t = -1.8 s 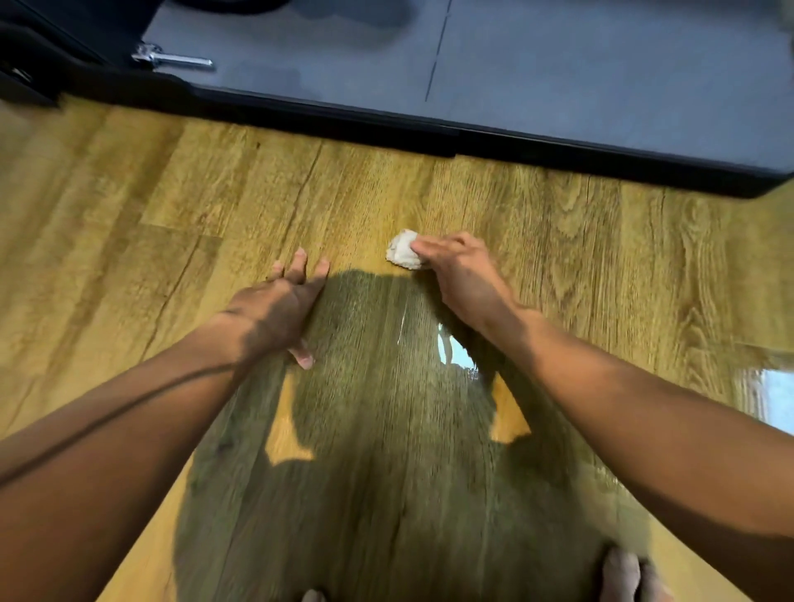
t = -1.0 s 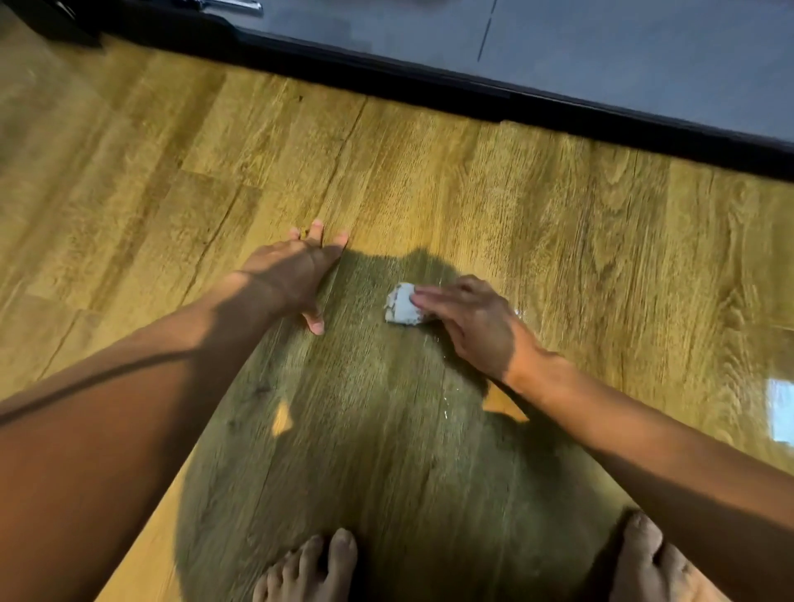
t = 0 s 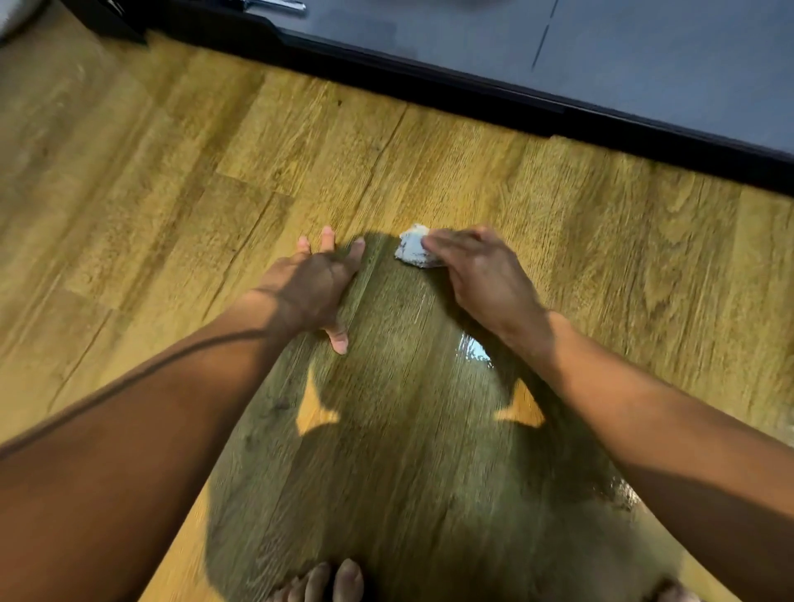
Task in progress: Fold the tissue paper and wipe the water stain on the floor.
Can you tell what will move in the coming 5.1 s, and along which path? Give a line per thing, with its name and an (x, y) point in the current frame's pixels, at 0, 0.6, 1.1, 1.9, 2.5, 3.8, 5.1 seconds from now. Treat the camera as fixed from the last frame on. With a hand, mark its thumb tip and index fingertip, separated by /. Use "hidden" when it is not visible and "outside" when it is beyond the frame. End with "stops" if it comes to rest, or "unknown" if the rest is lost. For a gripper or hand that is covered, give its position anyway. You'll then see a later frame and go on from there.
white tissue paper: (417, 247) (402, 260) (423, 190) (389, 186) (383, 196) (289, 350) (340, 105)
left hand: (344, 348)/(360, 237) (344, 346)/(360, 235) (344, 337)/(361, 233) (340, 349)/(357, 234) (279, 322)/(300, 213) (255, 317)/(299, 219) (259, 319)/(298, 210)
right hand: (455, 262)/(433, 239) (438, 271)/(415, 255) (468, 182)/(448, 169) (422, 182)/(404, 169) (414, 214)/(394, 192) (331, 350)/(300, 345) (367, 107)/(354, 92)

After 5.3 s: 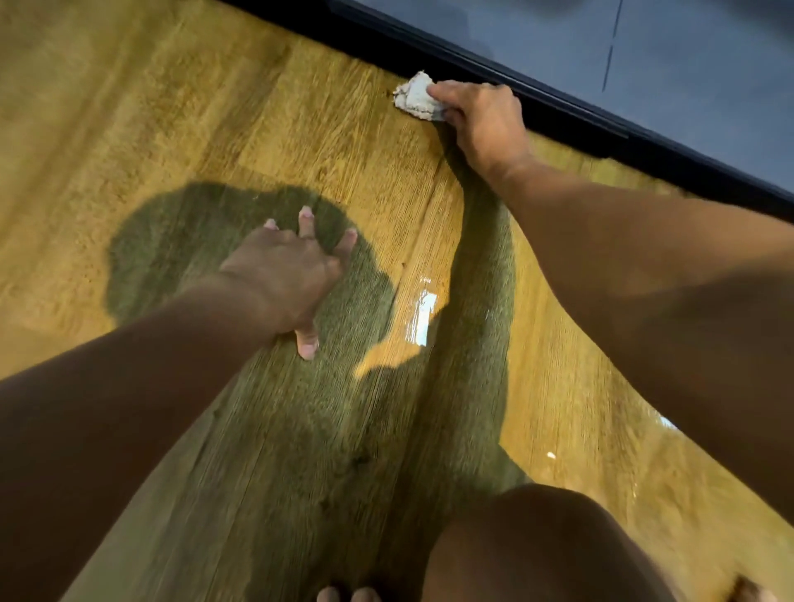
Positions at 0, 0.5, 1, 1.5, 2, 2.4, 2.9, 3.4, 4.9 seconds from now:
white tissue paper: (418, 97) (424, 134) (377, 207) (340, 282) (320, 377) (309, 306) (297, 266) (314, 213) (284, 208)
left hand: (313, 354)/(355, 221) (309, 352)/(355, 219) (309, 352)/(326, 220) (267, 327)/(302, 220) (234, 335)/(255, 212) (231, 334)/(243, 200) (233, 333)/(244, 196) (238, 332)/(243, 195) (165, 353)/(159, 219)
right hand: (454, 112)/(435, 93) (456, 148)/(444, 124) (409, 237)/(379, 212) (382, 298)/(358, 278) (374, 400)/(339, 379) (351, 337)/(319, 320) (348, 284)/(316, 269) (358, 211)/(335, 198) (321, 216)/(298, 201)

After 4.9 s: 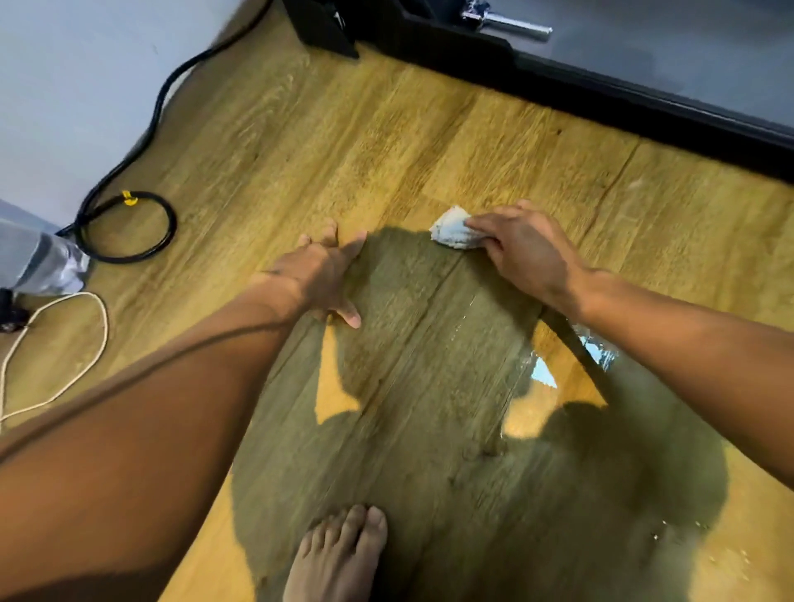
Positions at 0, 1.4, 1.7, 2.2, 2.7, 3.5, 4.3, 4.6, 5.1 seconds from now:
white tissue paper: (455, 228) (412, 243) (399, 298) (455, 251) (443, 178) (443, 131) (398, 205) (360, 259) (344, 250)
left hand: (354, 328)/(364, 231) (358, 324)/(363, 222) (357, 323)/(365, 221) (378, 269)/(398, 175) (382, 273)/(400, 175) (377, 268)/(394, 173) (334, 286)/(349, 201) (323, 276)/(352, 199) (306, 255)/(344, 169)
right hand: (485, 237)/(468, 223) (441, 256)/(428, 235) (434, 291)/(416, 273) (489, 257)/(467, 240) (474, 193)/(454, 171) (458, 164)/(445, 153) (413, 230)/(402, 217) (383, 265)/(371, 251) (377, 261)/(361, 244)

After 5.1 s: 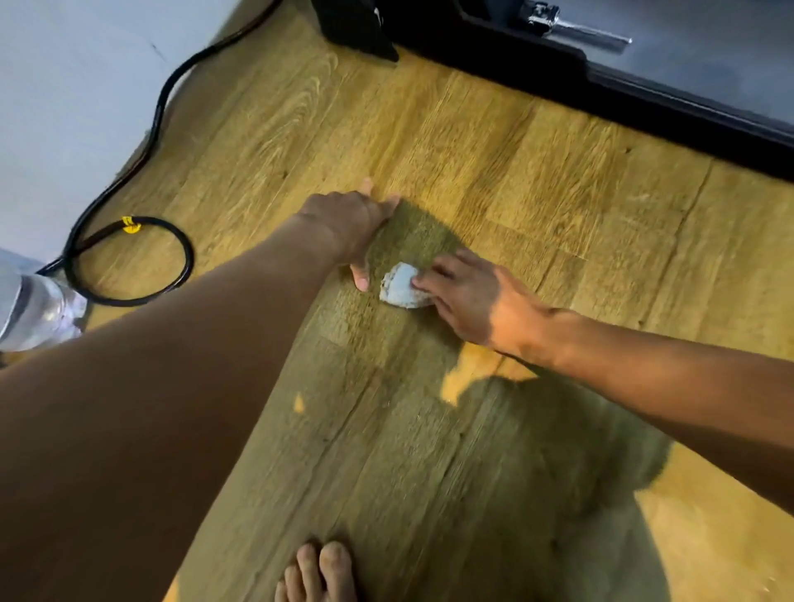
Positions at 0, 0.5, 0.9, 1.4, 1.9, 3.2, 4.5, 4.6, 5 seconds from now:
white tissue paper: (403, 287) (440, 209) (438, 172) (453, 125) (452, 95) (347, 289) (358, 168) (334, 209) (381, 127)
left hand: (357, 293)/(392, 192) (359, 294)/(391, 192) (362, 290)/(387, 183) (362, 289)/(390, 183) (362, 291)/(387, 183) (277, 292)/(282, 204) stops
right hand: (442, 299)/(422, 280) (472, 219)/(456, 202) (468, 178)/(456, 167) (477, 128)/(465, 117) (478, 115)/(462, 102) (379, 317)/(359, 301) (383, 181)/(371, 168) (368, 220)/(353, 207) (400, 152)/(391, 134)

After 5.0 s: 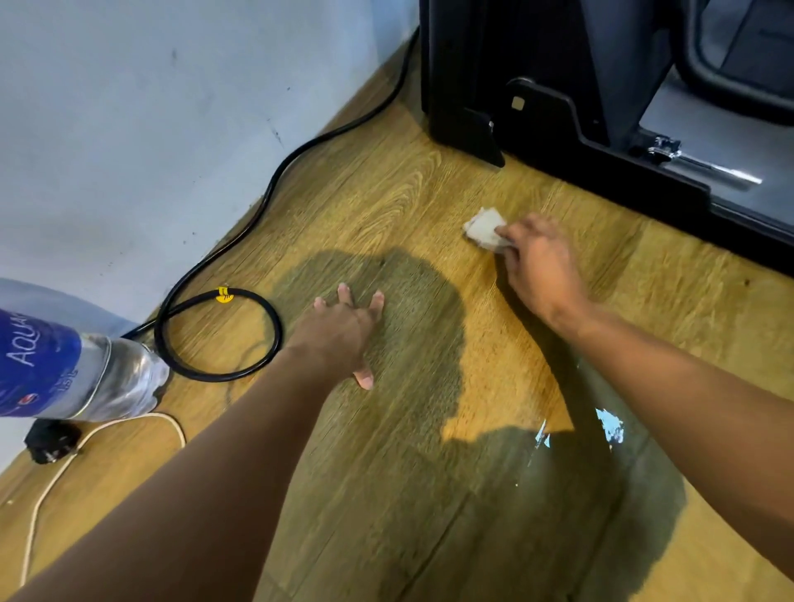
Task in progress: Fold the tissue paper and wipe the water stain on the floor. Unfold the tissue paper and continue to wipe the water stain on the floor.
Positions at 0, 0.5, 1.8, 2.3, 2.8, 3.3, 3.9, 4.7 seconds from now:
white tissue paper: (488, 230) (459, 216) (325, 358) (295, 421) (350, 427) (514, 425) (536, 403) (566, 431)
left hand: (367, 385)/(379, 286) (365, 383)/(380, 286) (285, 363)/(301, 282) (280, 365)/(298, 288) (286, 363)/(292, 297) (502, 432)/(494, 403) (507, 405)/(493, 407) (533, 450)/(523, 429)
right hand: (505, 256)/(496, 237) (484, 235)/(475, 218) (368, 370)/(346, 356) (342, 440)/(321, 425) (402, 443)/(369, 424) (525, 421)/(514, 408) (566, 397)/(564, 389) (605, 438)/(602, 421)

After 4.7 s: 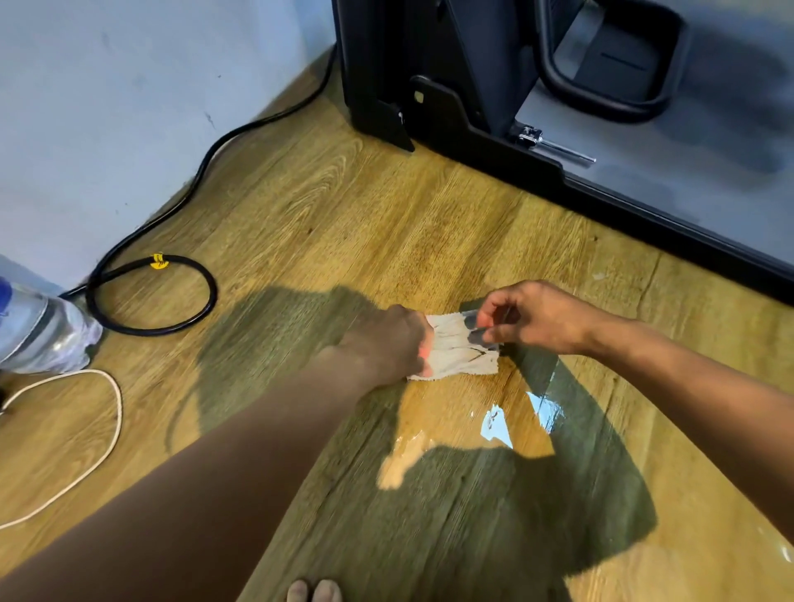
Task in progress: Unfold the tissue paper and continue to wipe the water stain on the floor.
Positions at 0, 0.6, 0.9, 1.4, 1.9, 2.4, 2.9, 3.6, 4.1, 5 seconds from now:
white tissue paper: (455, 346) (450, 343) (450, 327) (462, 187) (443, 288) (432, 309) (424, 275) (366, 171) (316, 239) (269, 406)
left hand: (431, 365)/(425, 351) (429, 304)/(423, 309) (433, 266)/(429, 269) (455, 95)/(453, 98) (419, 290)/(423, 287) (409, 367)/(404, 328) (359, 261)/(361, 245) (280, 264)/(285, 224) (250, 270)/(275, 229) (231, 292)/(253, 254)
right hand: (483, 347)/(480, 335) (464, 316)/(473, 307) (471, 275)/(475, 264) (483, 137)/(498, 125) (468, 351)/(478, 328) (440, 372)/(443, 337) (423, 295)/(409, 266) (358, 185)/(349, 177) (327, 252)/(303, 245) (294, 429)/(258, 429)

